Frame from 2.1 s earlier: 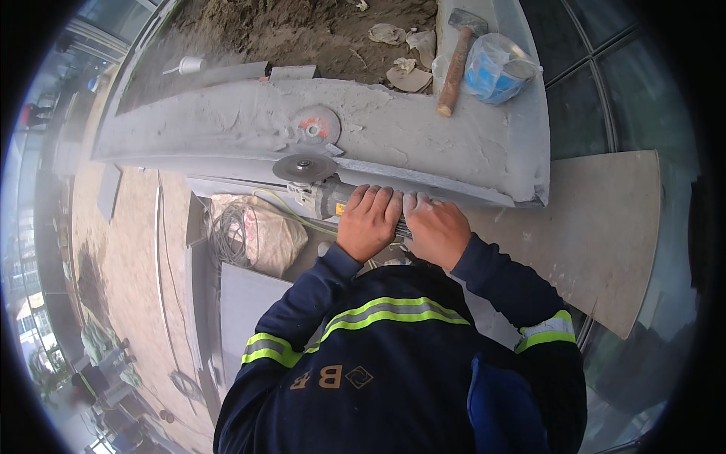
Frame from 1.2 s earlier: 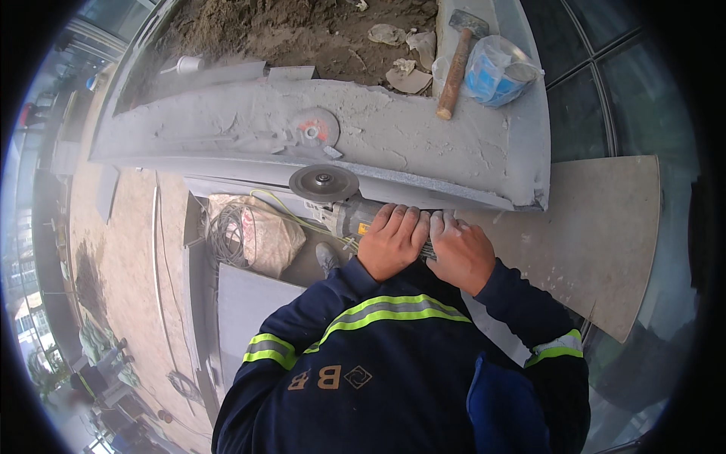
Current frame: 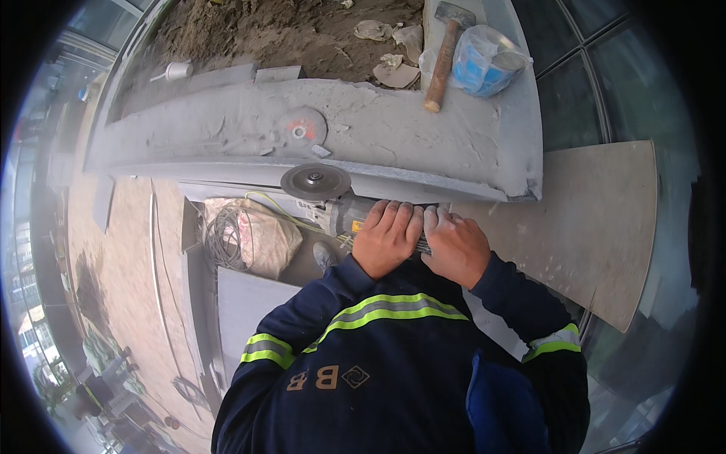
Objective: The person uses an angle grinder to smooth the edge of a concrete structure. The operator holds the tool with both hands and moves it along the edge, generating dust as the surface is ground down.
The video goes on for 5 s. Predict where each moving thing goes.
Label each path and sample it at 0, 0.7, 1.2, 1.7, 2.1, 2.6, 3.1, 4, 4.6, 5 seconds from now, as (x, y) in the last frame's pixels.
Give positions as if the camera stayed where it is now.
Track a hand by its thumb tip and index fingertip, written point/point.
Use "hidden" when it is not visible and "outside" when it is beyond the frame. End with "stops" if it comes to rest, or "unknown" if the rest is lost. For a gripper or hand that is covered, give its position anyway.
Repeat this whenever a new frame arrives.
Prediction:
grey angle grinder: (354, 213) (358, 215) (352, 211) (346, 207) (339, 198) (346, 203) (359, 210) (349, 205) (354, 207) (356, 205)
left hand: (408, 227)/(412, 206) (412, 228)/(417, 207) (406, 225)/(412, 205) (401, 220)/(406, 199) (395, 212)/(399, 193) (402, 216)/(406, 195) (410, 224)/(418, 202) stops
right hand: (432, 239)/(430, 223) (435, 241)/(433, 222) (431, 237)/(429, 221) (426, 231)/(424, 216) (420, 226)/(417, 208) (427, 227)/(424, 212) (437, 236)/(435, 220) (431, 231)/(428, 215) stops

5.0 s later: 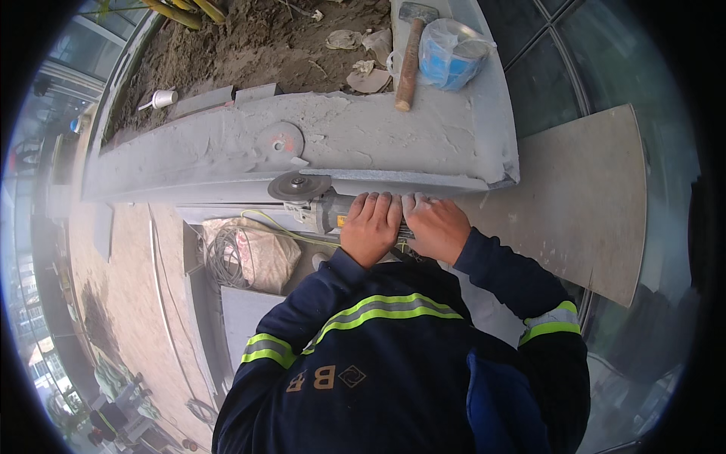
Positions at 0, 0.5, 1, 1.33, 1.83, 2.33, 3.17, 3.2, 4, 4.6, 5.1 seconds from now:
grey angle grinder: (338, 210) (347, 215) (355, 219) (339, 210) (340, 209) (357, 216) (343, 213) (345, 215) (368, 221) (365, 219) (352, 210)
left hand: (394, 217)/(394, 198) (401, 223)/(403, 203) (409, 229)/(413, 206) (394, 218)/(396, 198) (395, 217)/(396, 198) (411, 226)/(414, 204) (400, 222)/(403, 200) (403, 224)/(406, 202) (421, 229)/(424, 208) (417, 228)/(421, 207) (406, 220)/(408, 198)
right hand: (419, 228)/(415, 211) (426, 234)/(423, 217) (434, 241)/(432, 222) (420, 230)/(416, 212) (420, 227)/(417, 212) (435, 241)/(433, 218) (424, 236)/(423, 215) (427, 238)/(425, 217) (441, 246)/(442, 223) (439, 245)/(439, 220) (428, 233)/(427, 212)

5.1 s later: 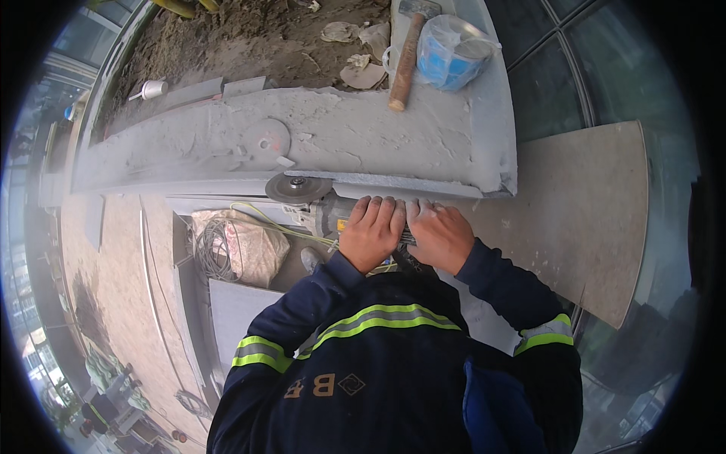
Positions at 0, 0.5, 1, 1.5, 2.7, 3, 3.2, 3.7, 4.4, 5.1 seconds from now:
grey angle grinder: (339, 213) (347, 218) (366, 228) (360, 224) (363, 223) (365, 219) (351, 212) (363, 218) (363, 214) (363, 211)
left hand: (395, 225)/(398, 204) (402, 228)/(405, 206) (419, 239)/(426, 217) (415, 236)/(420, 213) (418, 234)/(424, 212) (418, 230)/(422, 208) (407, 225)/(410, 203) (415, 227)/(421, 206) stops
right hand: (418, 239)/(418, 218) (425, 242)/(424, 220) (442, 255)/(443, 235) (438, 252)/(438, 229) (440, 251)/(441, 229) (437, 248)/(440, 224) (428, 242)/(429, 218) (436, 244)/(438, 220) stops

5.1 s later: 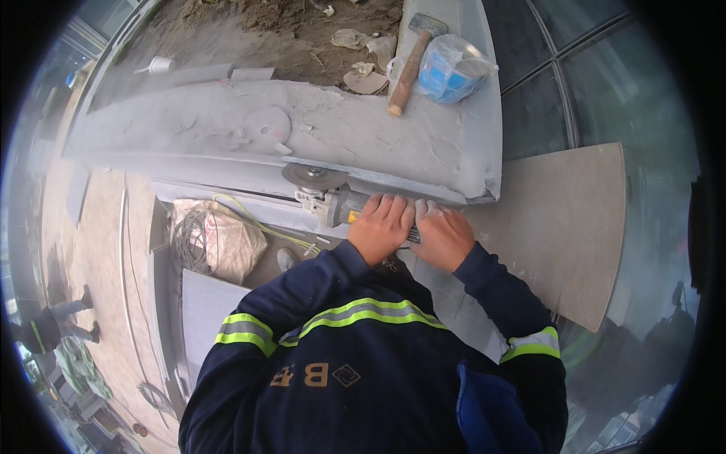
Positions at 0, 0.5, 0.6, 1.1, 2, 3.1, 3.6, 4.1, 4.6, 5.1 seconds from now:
grey angle grinder: (351, 207) (357, 212) (350, 207) (361, 216) (355, 209) (364, 212) (377, 222) (376, 221) (364, 212) (364, 209)
left hand: (402, 224)/(408, 203) (406, 229)/(414, 208) (403, 226)/(409, 205) (412, 232)/(417, 211) (406, 227)/(414, 206) (412, 228)/(419, 208) (424, 238)/(433, 218) (424, 238)/(433, 220) (414, 230)/(422, 211) (413, 227)/(420, 209)
right hand: (419, 241)/(424, 219) (425, 245)/(429, 223) (421, 243)/(425, 221) (427, 250)/(432, 228) (426, 245)/(430, 225) (432, 247)/(435, 224) (443, 257)/(448, 235) (442, 257)/(447, 235) (436, 248)/(439, 229) (435, 243)/(437, 226)

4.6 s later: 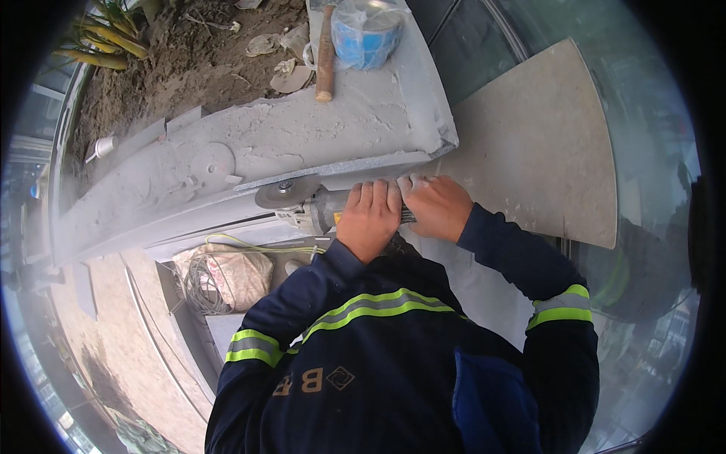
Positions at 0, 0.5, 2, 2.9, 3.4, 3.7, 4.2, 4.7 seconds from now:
grey angle grinder: (334, 207) (332, 204) (343, 206) (372, 209) (365, 207) (372, 207) (354, 206) (348, 204)
left hand: (389, 206)/(389, 185) (387, 203)/(387, 183) (397, 203)/(398, 182) (421, 208)/(423, 188) (416, 206)/(417, 186) (422, 207)/(422, 188) (408, 204)/(409, 181) (401, 202)/(401, 180)
right hand: (419, 215)/(414, 195) (416, 210)/(411, 193) (424, 212)/(420, 191) (447, 218)/(443, 194) (441, 214)/(437, 193) (446, 214)/(442, 191) (434, 212)/(429, 190) (429, 208)/(423, 188)

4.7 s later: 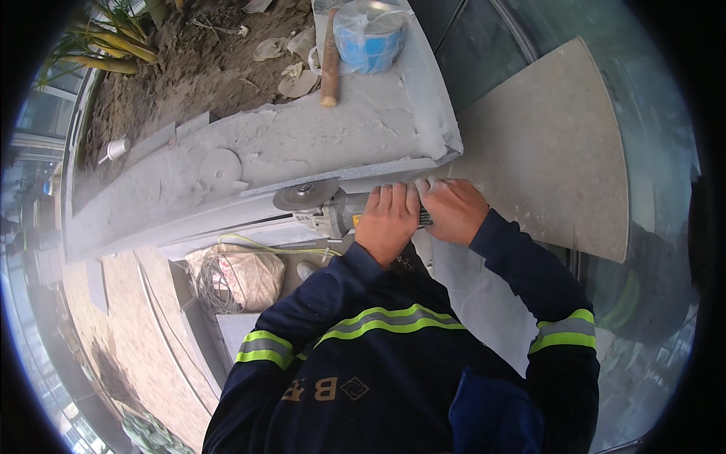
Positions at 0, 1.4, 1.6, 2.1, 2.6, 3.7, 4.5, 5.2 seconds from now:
grey angle grinder: (353, 210) (355, 212) (379, 220) (345, 210) (274, 213) (136, 257) (260, 252) (354, 265)
left hand: (406, 208)/(406, 186) (409, 210)/(410, 189) (431, 217)/(433, 195) (396, 211)/(395, 188) (318, 214)/(312, 201) (165, 252)/(160, 243) (235, 272)/(255, 236) (346, 268)/(366, 243)
right hand: (436, 215)/(429, 195) (437, 216)/(433, 199) (455, 224)/(453, 206) (420, 219)/(416, 196) (346, 224)/(335, 191) (185, 263)/(179, 240) (314, 308)/(302, 271) (395, 314)/(384, 300)

